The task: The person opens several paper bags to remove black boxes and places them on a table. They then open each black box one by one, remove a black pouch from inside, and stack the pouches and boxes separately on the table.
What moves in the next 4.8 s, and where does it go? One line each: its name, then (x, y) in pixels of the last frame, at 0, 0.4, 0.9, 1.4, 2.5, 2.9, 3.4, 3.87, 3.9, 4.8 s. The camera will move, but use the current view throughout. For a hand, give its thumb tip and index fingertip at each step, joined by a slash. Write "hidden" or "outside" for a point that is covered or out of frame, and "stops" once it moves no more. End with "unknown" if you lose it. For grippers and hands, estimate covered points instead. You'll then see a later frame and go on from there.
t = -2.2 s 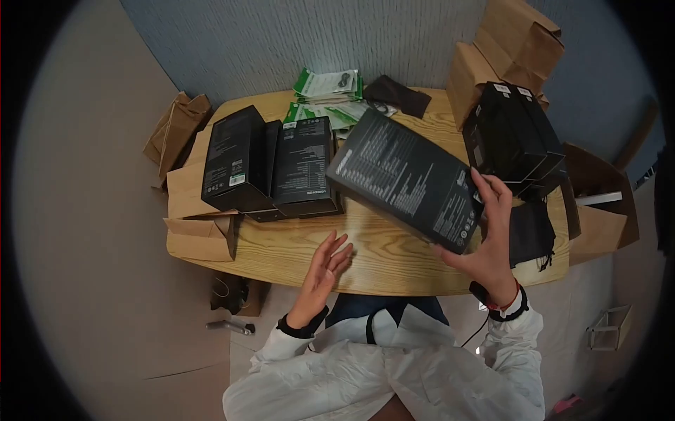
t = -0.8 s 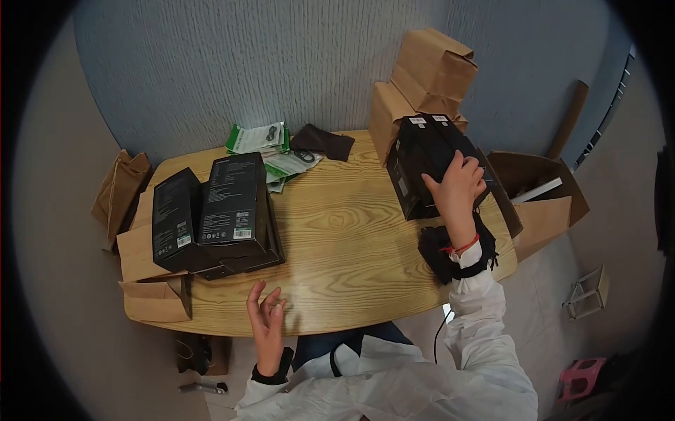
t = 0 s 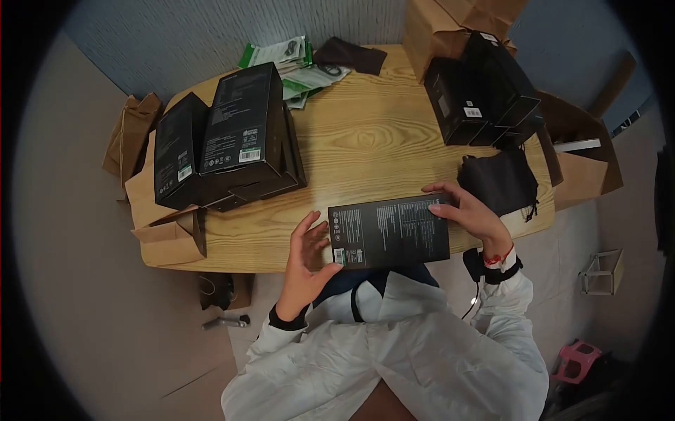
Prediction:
black box sleeve with printed text: (388, 232) (382, 236) (383, 222) (375, 212) (370, 206) (372, 217) (374, 245) (376, 246) (377, 246) (382, 248)
left hand: (340, 264)/(309, 213) (351, 281)/(324, 217) (349, 294)/(333, 231) (356, 257)/(323, 206) (369, 274)/(364, 225) (355, 261)/(330, 207) (355, 287)/(345, 227) (353, 286)/(347, 229) (352, 287)/(347, 230) (348, 288)/(337, 233)
right hand: (432, 211)/(427, 188) (430, 266)/(429, 193) (429, 232)/(445, 187) (426, 248)/(430, 192) (409, 240)/(406, 198) (429, 219)/(421, 178) (430, 232)/(412, 198) (424, 233)/(409, 187) (425, 233)/(409, 187) (435, 242)/(419, 189)

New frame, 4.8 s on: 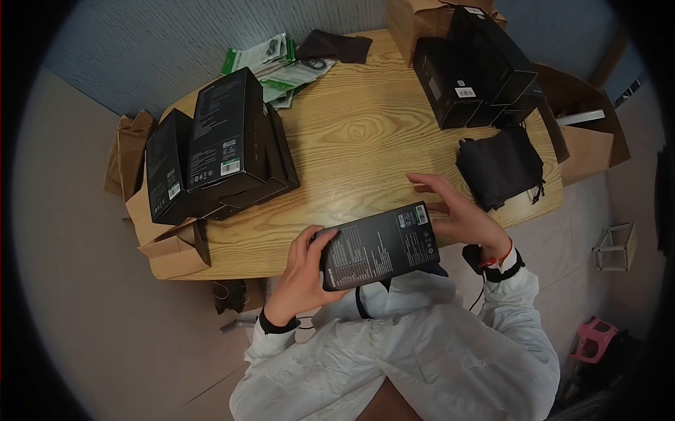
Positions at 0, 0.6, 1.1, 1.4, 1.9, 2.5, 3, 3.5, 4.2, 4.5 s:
black box sleeve with printed text: (378, 245) (378, 248) (365, 236) (368, 244) (370, 242) (376, 247) (378, 254) (371, 229) (363, 230) (361, 234)
left hand: (346, 288)/(329, 234) (341, 280)/(320, 248) (350, 270)/(324, 224) (352, 278)/(338, 224) (349, 277)/(340, 235) (343, 287)/(344, 256) (345, 292)/(343, 255) (347, 286)/(310, 231) (333, 273)/(305, 233) (310, 255)/(303, 249)
right hand: (433, 235)/(411, 181) (421, 279)/(420, 199) (416, 245)/(416, 194) (420, 234)/(417, 196) (424, 241)/(417, 208) (439, 246)/(446, 186) (436, 246)/(436, 202) (428, 266)/(426, 190) (424, 271)/(420, 185) (422, 275)/(420, 190)

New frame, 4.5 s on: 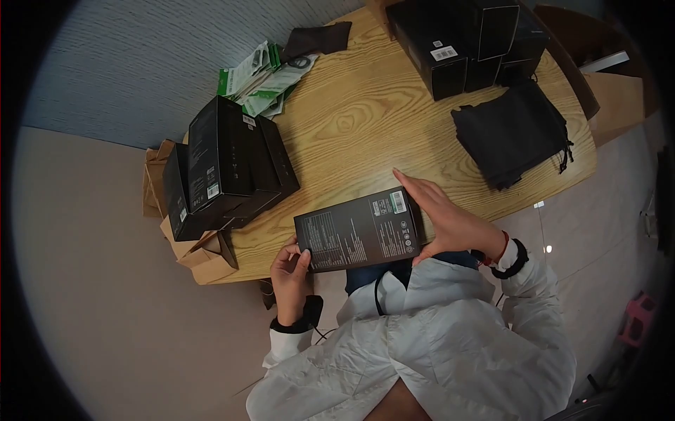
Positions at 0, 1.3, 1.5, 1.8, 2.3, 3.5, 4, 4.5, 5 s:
black box sleeve with printed text: (356, 229) (311, 242) (313, 242) (306, 238) (299, 231) stops
black inner box with robot drawing: (419, 221) (393, 225) (395, 226) (400, 217) (396, 218) (397, 217) (396, 222) (394, 217) (392, 207)
left hand: (308, 255)/(302, 249) (268, 254)/(267, 254) (268, 253)/(268, 255) (263, 253)/(263, 254) (301, 262)/(264, 239) (398, 255)/(367, 203) (398, 257)/(371, 203) (395, 256)/(367, 201) (394, 248)/(363, 198)
right hand: (415, 272)/(400, 179) (435, 244)/(443, 217) (427, 260)/(412, 203) (448, 243)/(421, 177) (452, 245)/(419, 178) (446, 252)/(431, 167) (450, 248)/(425, 174) (448, 235)/(434, 190) (457, 216)/(436, 194)

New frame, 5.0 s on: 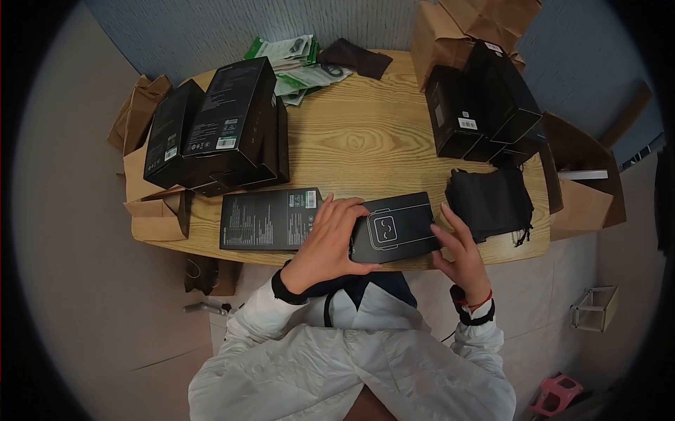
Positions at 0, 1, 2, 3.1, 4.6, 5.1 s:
black inner box with robot drawing: (387, 228) (384, 225) (394, 225) (356, 232) (359, 225) (358, 225)
black drawstring pouch: hidden hidden hidden (359, 223) (406, 203) (412, 209)
left hand: (374, 265)/(366, 211) (369, 264)/(364, 210) (379, 269)/(370, 203) (334, 265)/(309, 191) (333, 267)/(299, 184) (332, 268)/(296, 180)
right hand: (434, 253)/(431, 228) (435, 252)/(420, 240) (435, 234)/(460, 198) (398, 247)/(383, 225) (419, 218)/(431, 207) (425, 208)/(432, 185)

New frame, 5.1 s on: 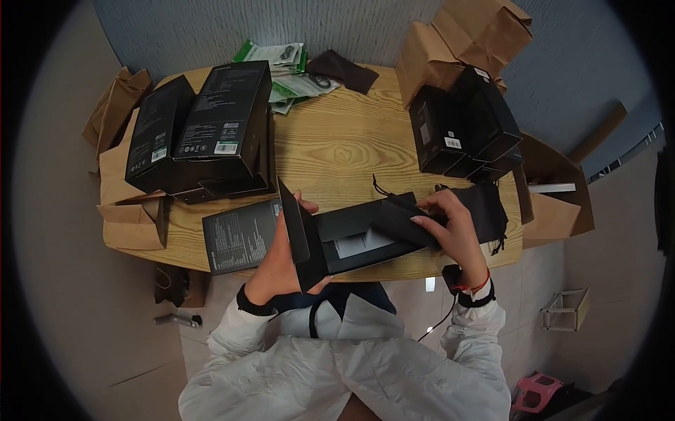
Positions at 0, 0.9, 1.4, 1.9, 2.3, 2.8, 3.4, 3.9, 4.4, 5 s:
black inner box with robot drawing: (359, 237) (364, 233) (367, 233) (367, 233) (375, 229) (371, 226) (377, 230) (373, 233) (362, 249) (361, 236)
black drawstring pouch: (406, 222) (470, 203) (482, 201) (473, 212) stops
left hand: (331, 280)/(298, 191) (331, 280)/(298, 193) (331, 282)/(298, 192) (333, 280)/(298, 192) (339, 282)/(315, 199) (341, 275)/(324, 199) (345, 272)/(350, 229) (344, 276)/(350, 235) (329, 285)/(323, 239) (212, 240)/(206, 223)
right hand: (417, 220)/(424, 199) (474, 209)/(487, 190) (487, 212)/(495, 204) (465, 219)/(479, 205) (405, 254)/(415, 204) (402, 230)/(399, 204) (435, 215)/(435, 196) (415, 221)/(416, 199) (391, 274)/(396, 208) (387, 275)/(393, 211)

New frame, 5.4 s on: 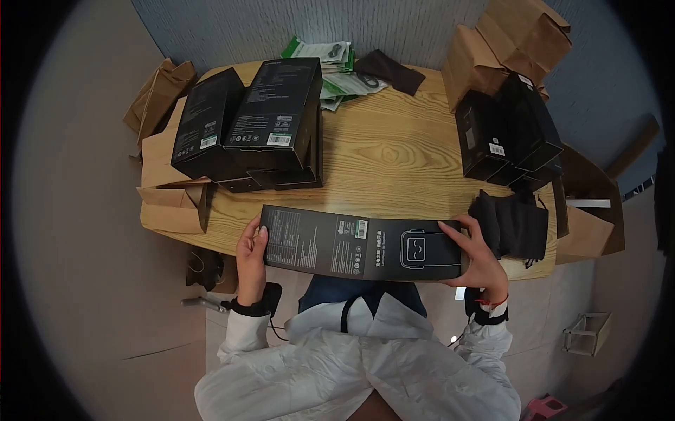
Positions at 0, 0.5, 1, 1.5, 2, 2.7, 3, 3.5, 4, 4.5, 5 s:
black box sleeve with printed text: (314, 243) (360, 244) (385, 185) (351, 174) (355, 190) (360, 151) (343, 141) stops
black product box: (482, 136) (482, 136) (482, 136) (482, 136) (482, 136) (482, 136) (482, 136) (482, 136) (482, 136) (477, 131) (463, 131)
left hand: (260, 230)/(260, 213) (314, 246)/(296, 212) (358, 268)/(334, 217) (328, 249)/(302, 207) (327, 263)/(318, 239) (329, 267)/(324, 243) (289, 254)/(275, 230) (177, 156)/(190, 139) (169, 183)/(161, 162) (265, 270)/(253, 250) (289, 275)/(283, 258)
right hand: (441, 279)/(442, 223) (395, 288)/(407, 220) (408, 237)/(426, 200) (388, 243)/(378, 205) (385, 208)/(352, 149) (356, 193)/(392, 141) (344, 190)/(363, 131) (279, 175)/(274, 96) (324, 147)/(349, 84) (469, 148)/(497, 134) (461, 170)/(487, 144)

